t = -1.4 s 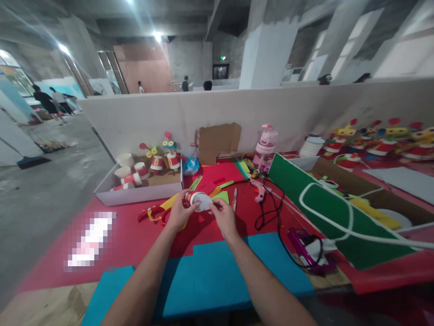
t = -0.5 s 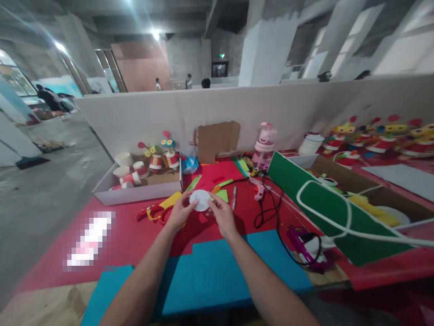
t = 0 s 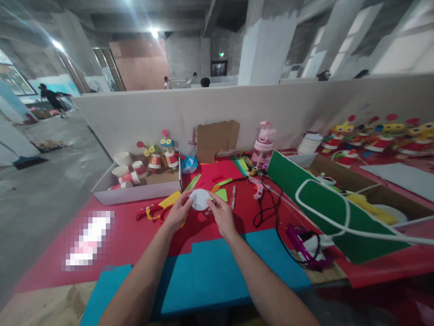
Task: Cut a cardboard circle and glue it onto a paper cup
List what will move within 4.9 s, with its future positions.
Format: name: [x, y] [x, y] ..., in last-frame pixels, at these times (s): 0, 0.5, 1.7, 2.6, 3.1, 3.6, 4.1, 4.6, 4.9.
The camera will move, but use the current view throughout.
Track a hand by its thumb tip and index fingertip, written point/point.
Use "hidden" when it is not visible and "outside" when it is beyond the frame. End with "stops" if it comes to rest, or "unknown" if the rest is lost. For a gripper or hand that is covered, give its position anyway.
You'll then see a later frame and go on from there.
right hand: [208, 199]/[208, 190] [206, 200]/[206, 190] [205, 201]/[205, 190] [205, 202]/[205, 190] [209, 198]/[210, 186] [207, 200]/[207, 188] [207, 199]/[204, 196] [206, 199]/[203, 195] [201, 206]/[201, 191]

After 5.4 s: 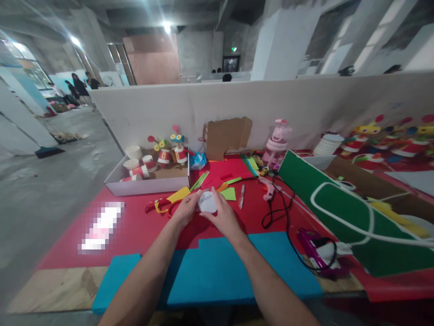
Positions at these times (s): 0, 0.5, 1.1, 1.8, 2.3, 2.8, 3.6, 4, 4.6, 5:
white cardboard circle: [208, 202] [212, 199] [211, 201] [206, 198] [206, 198] [206, 199] [196, 191] [187, 190] [181, 191] [181, 191]
red and white paper cup: [201, 207] [203, 203] [204, 206] hidden hidden hidden hidden hidden [190, 191] [190, 191]
pink hot glue gun: [269, 187] [269, 187] [269, 187] [269, 187] [269, 187] [268, 186] [251, 171] [232, 178] [218, 185] [219, 185]
left hand: [202, 192]/[208, 192] [204, 203]/[208, 193] [209, 201]/[209, 193] [207, 199]/[204, 190] [206, 200]/[203, 190] [206, 200]/[203, 191] [197, 192]/[194, 184] [187, 190]/[188, 182] [180, 190]/[186, 180] [180, 190]/[186, 182]
right hand: [201, 211]/[211, 186] [205, 207]/[215, 187] [207, 209]/[214, 188] [217, 195]/[216, 188] [255, 189]/[253, 188] [263, 189]/[271, 187] [243, 179]/[240, 179] [235, 182]/[227, 184] [220, 192]/[221, 206] [220, 192]/[217, 200]

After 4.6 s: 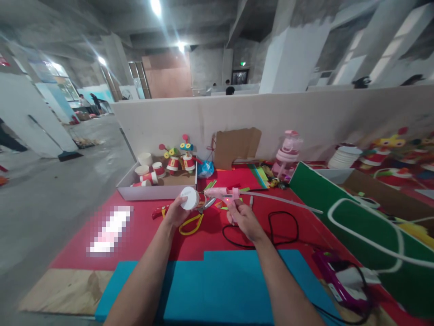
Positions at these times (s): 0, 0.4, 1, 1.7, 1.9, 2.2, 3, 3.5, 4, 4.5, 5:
right hand: [227, 203]/[228, 217] [228, 202]/[224, 210] stops

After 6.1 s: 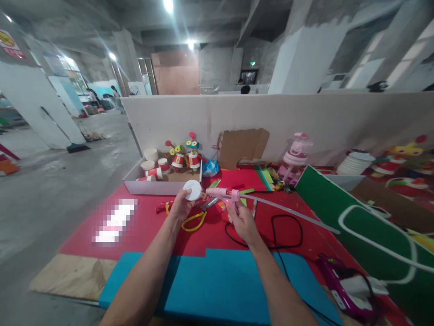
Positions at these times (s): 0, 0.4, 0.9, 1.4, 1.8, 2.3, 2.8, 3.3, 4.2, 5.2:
white cardboard circle: [192, 190] [191, 189] [191, 189] [190, 188] [190, 188] [190, 188] [189, 188] [190, 188] [190, 189] [210, 218]
pink hot glue gun: [227, 196] [225, 196] [224, 197] [221, 198] [220, 199] [218, 200] [216, 202] [215, 203] [217, 202] [231, 197]
left hand: [191, 190]/[193, 182] [190, 190]/[192, 183] [190, 189]/[191, 184] [189, 189]/[192, 184] [189, 189]/[191, 184] [188, 189]/[191, 187] [189, 189]/[191, 186] [189, 190]/[192, 185] [190, 190]/[192, 186] [209, 217]/[214, 200]
right hand: [228, 204]/[225, 197] [226, 204]/[222, 200] [224, 205]/[221, 201] [222, 207]/[219, 202] [220, 208]/[219, 199] [219, 210]/[216, 202] [217, 211]/[214, 204] [216, 213]/[213, 205] [218, 211]/[215, 203] [223, 204]/[220, 208]

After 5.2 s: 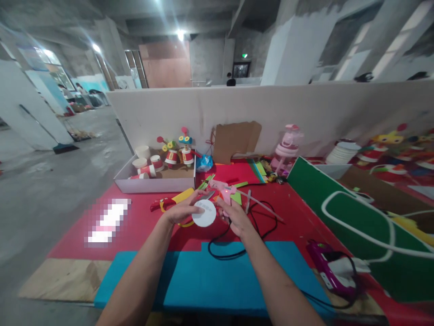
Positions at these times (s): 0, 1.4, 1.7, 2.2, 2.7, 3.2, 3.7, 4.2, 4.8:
white cardboard circle: [204, 213] [208, 208] [215, 195] [209, 195] [200, 206] [189, 209] [190, 212] stops
red and white paper cup: hidden [209, 196] [207, 196] [203, 195] [200, 195] [191, 197] stops
pink hot glue gun: [224, 191] [223, 193] [236, 189] [234, 190] [236, 183] [229, 190] [222, 196] stops
left hand: [203, 211]/[208, 195] [208, 204]/[204, 193] [210, 193]/[202, 185] [211, 195]/[210, 190] [202, 207]/[205, 189] [190, 210]/[196, 187] [190, 214]/[197, 188] stops
right hand: [216, 198]/[215, 202] [213, 200]/[210, 196] [224, 193]/[224, 189] [220, 197]/[223, 189] [237, 188]/[229, 193] [229, 198]/[230, 208] [225, 201]/[223, 208] stops

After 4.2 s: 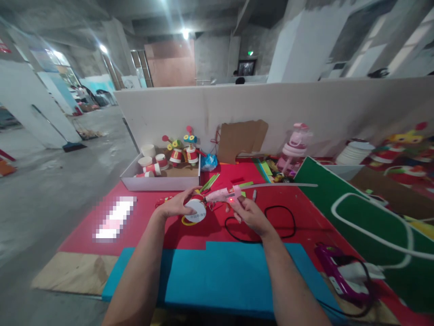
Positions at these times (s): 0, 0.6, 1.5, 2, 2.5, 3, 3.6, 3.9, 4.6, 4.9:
white cardboard circle: [195, 211] [194, 211] [191, 207] [191, 202] [189, 198] [190, 197] [190, 192] stops
left hand: [195, 213]/[203, 188] [194, 213]/[203, 188] [192, 208]/[199, 185] [192, 202]/[198, 187] [190, 199]/[196, 185] [191, 197]/[195, 184] [191, 193]/[196, 186] [191, 192]/[196, 187] stops

